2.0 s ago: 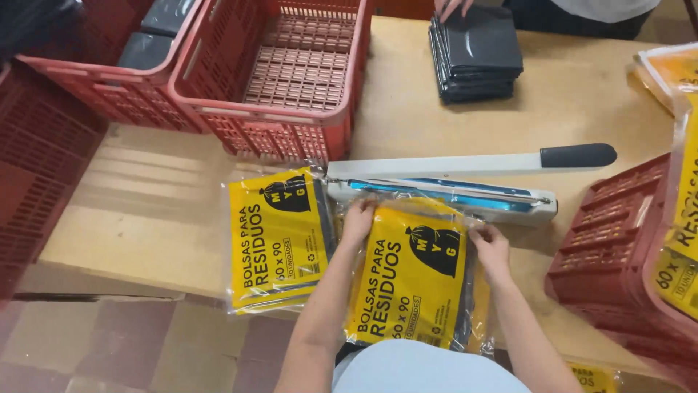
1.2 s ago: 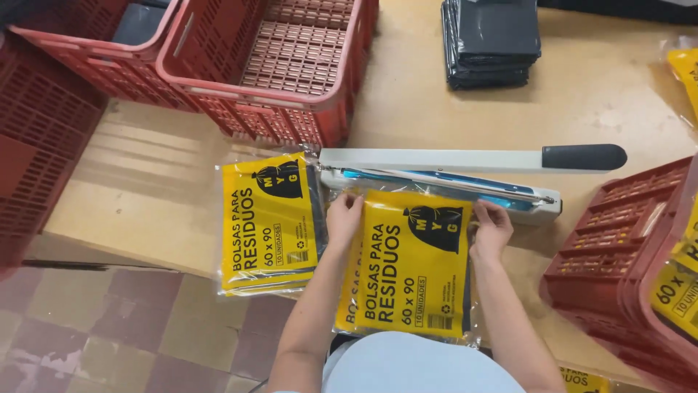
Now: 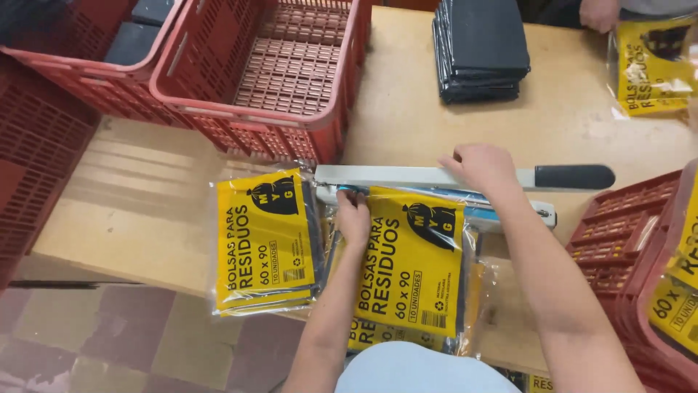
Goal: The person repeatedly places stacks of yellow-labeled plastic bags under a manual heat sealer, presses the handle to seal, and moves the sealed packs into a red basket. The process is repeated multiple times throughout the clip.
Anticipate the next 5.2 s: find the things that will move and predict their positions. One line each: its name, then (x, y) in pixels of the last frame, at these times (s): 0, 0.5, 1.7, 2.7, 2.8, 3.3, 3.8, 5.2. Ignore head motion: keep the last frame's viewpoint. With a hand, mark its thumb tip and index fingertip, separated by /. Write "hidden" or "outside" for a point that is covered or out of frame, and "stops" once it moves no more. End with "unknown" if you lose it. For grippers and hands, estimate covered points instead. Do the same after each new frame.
heat sealer lever with black grip: (465, 177) (461, 181) (441, 192) (468, 170) (466, 177) stops
yellow pack of trash bags: (412, 260) (413, 261) (413, 258) (412, 257) (402, 256) (328, 269) (267, 237) (264, 238)
yellow pack of trash bags: hidden hidden hidden hidden hidden (393, 288) (393, 288) (420, 268)
left hand: (360, 197)/(355, 197) (359, 198)/(361, 192) (386, 231)/(370, 229) (383, 239)/(375, 231) (369, 246)/(363, 242) (291, 262)/(288, 258) (243, 226)/(217, 218) (362, 205)/(360, 199)
right hand: (440, 157)/(459, 167) (440, 163)/(457, 174) (430, 179)/(451, 188) (446, 147)/(450, 145) (416, 169)/(419, 160) (324, 212)/(348, 213) (460, 240)/(472, 240) (475, 214)/(479, 214)

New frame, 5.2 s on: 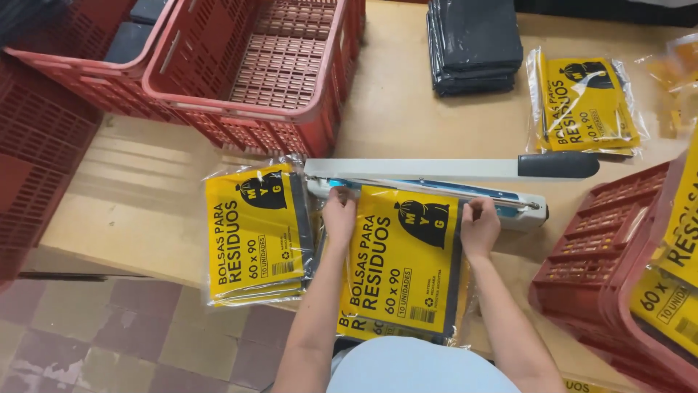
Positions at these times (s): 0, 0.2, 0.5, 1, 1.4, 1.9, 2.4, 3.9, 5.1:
heat sealer lever with black grip: (452, 167) (452, 167) (451, 166) (429, 180) (430, 184) (431, 183) (434, 181) (451, 168) (451, 168)
yellow pack of trash bags: (406, 258) (404, 256) (403, 254) (399, 252) (401, 253) (407, 254) (409, 253) (250, 223) (250, 223)
yellow pack of trash bags: hidden hidden hidden hidden hidden hidden hidden (396, 277) (400, 258)
left hand: (351, 197)/(350, 190) (349, 196)/(345, 191) (347, 193)/(344, 189) (348, 191)/(342, 189) (377, 226)/(361, 228) (376, 221)/(370, 228) (390, 233)/(378, 224) (355, 224)/(341, 212) (351, 199)/(352, 200)
right hand: (466, 205)/(470, 205) (464, 205)/(467, 202) (445, 168)/(454, 167) (421, 164)/(439, 176) (418, 172)/(440, 177) (420, 170)/(443, 175) (422, 169)/(440, 172) (458, 235)/(469, 232) (464, 198)/(473, 194)

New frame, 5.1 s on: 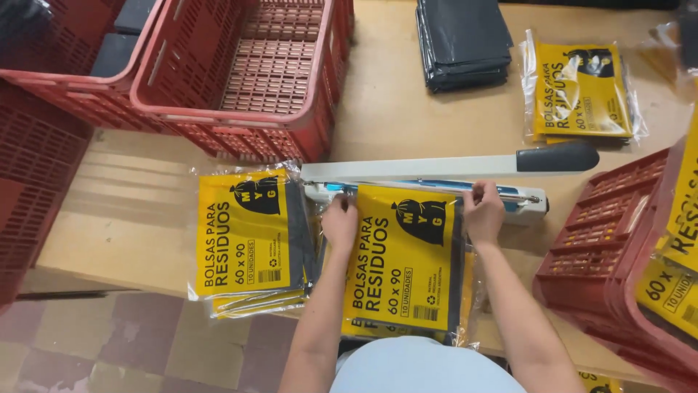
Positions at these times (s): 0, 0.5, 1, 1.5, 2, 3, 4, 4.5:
heat sealer lever with black grip: (449, 166) (440, 169) (424, 179) (421, 181) (421, 180) (447, 169) stops
yellow pack of trash bags: (404, 258) (403, 256) (400, 259) (399, 250) (401, 257) (317, 252) (243, 238) (243, 238)
yellow pack of trash bags: hidden hidden hidden hidden hidden (398, 284) (403, 276) (403, 258)
left hand: (351, 201)/(352, 202) (348, 197)/(347, 197) (346, 202)/(347, 207) (355, 218)/(350, 228) (379, 228)/(374, 227) (284, 242)/(278, 239) (357, 218)/(357, 218) (353, 198)/(354, 200)
right hand: (464, 193)/(474, 189) (431, 146)/(453, 157) (431, 158)/(447, 176) (422, 169)/(445, 176) (423, 168)/(446, 176) (442, 185)/(424, 198) (460, 217)/(460, 212) (462, 202)/(472, 202)

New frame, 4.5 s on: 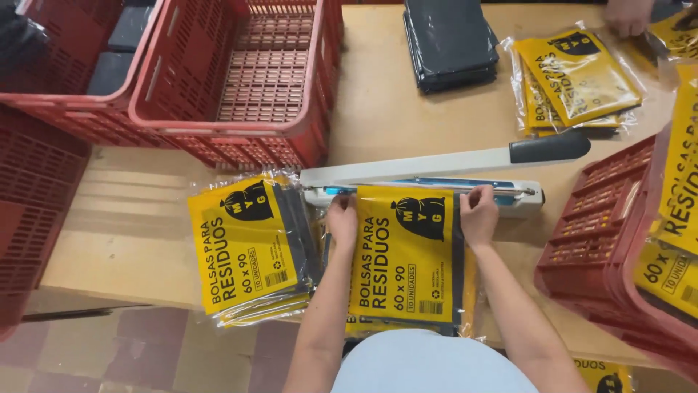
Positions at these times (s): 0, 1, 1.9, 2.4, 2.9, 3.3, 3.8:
heat sealer lever with black grip: (445, 162) (424, 176) (424, 179) (444, 162) stops
yellow pack of trash bags: (406, 253) (405, 254) (409, 253) (403, 256) (249, 245) (245, 237) (245, 237)
yellow pack of trash bags: hidden hidden hidden hidden (365, 272) (396, 265) (400, 260)
left hand: (353, 197)/(354, 199) (355, 201)/(357, 207) (380, 240)/(376, 242) (372, 246)/(371, 256) (218, 245)/(221, 244) (267, 229)/(253, 220) (349, 214)/(340, 212)
right hand: (460, 196)/(470, 195) (419, 165)/(440, 175) (418, 163)/(443, 177) (454, 132)/(458, 130) (406, 224)/(416, 211) (440, 207)/(454, 218) (448, 209)/(450, 204)

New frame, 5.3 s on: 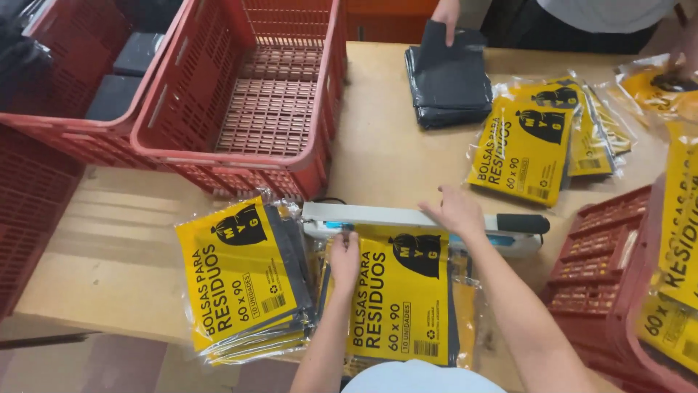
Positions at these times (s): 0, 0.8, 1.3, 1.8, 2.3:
heat sealer lever with black grip: (425, 218) (427, 218) (427, 214) (456, 206) (456, 206)
yellow pack of trash bags: (401, 293) (403, 290) (405, 291) (376, 294) (253, 272)
left hand: (357, 236)/(355, 236) (378, 280)/(372, 278) (379, 285)/(370, 277) (343, 298)/(347, 292) (214, 274)/(204, 273)
right hand: (416, 200)/(439, 192) (420, 198)/(440, 195) (426, 194)/(436, 194) (417, 236)/(426, 217) (287, 297)/(286, 265)

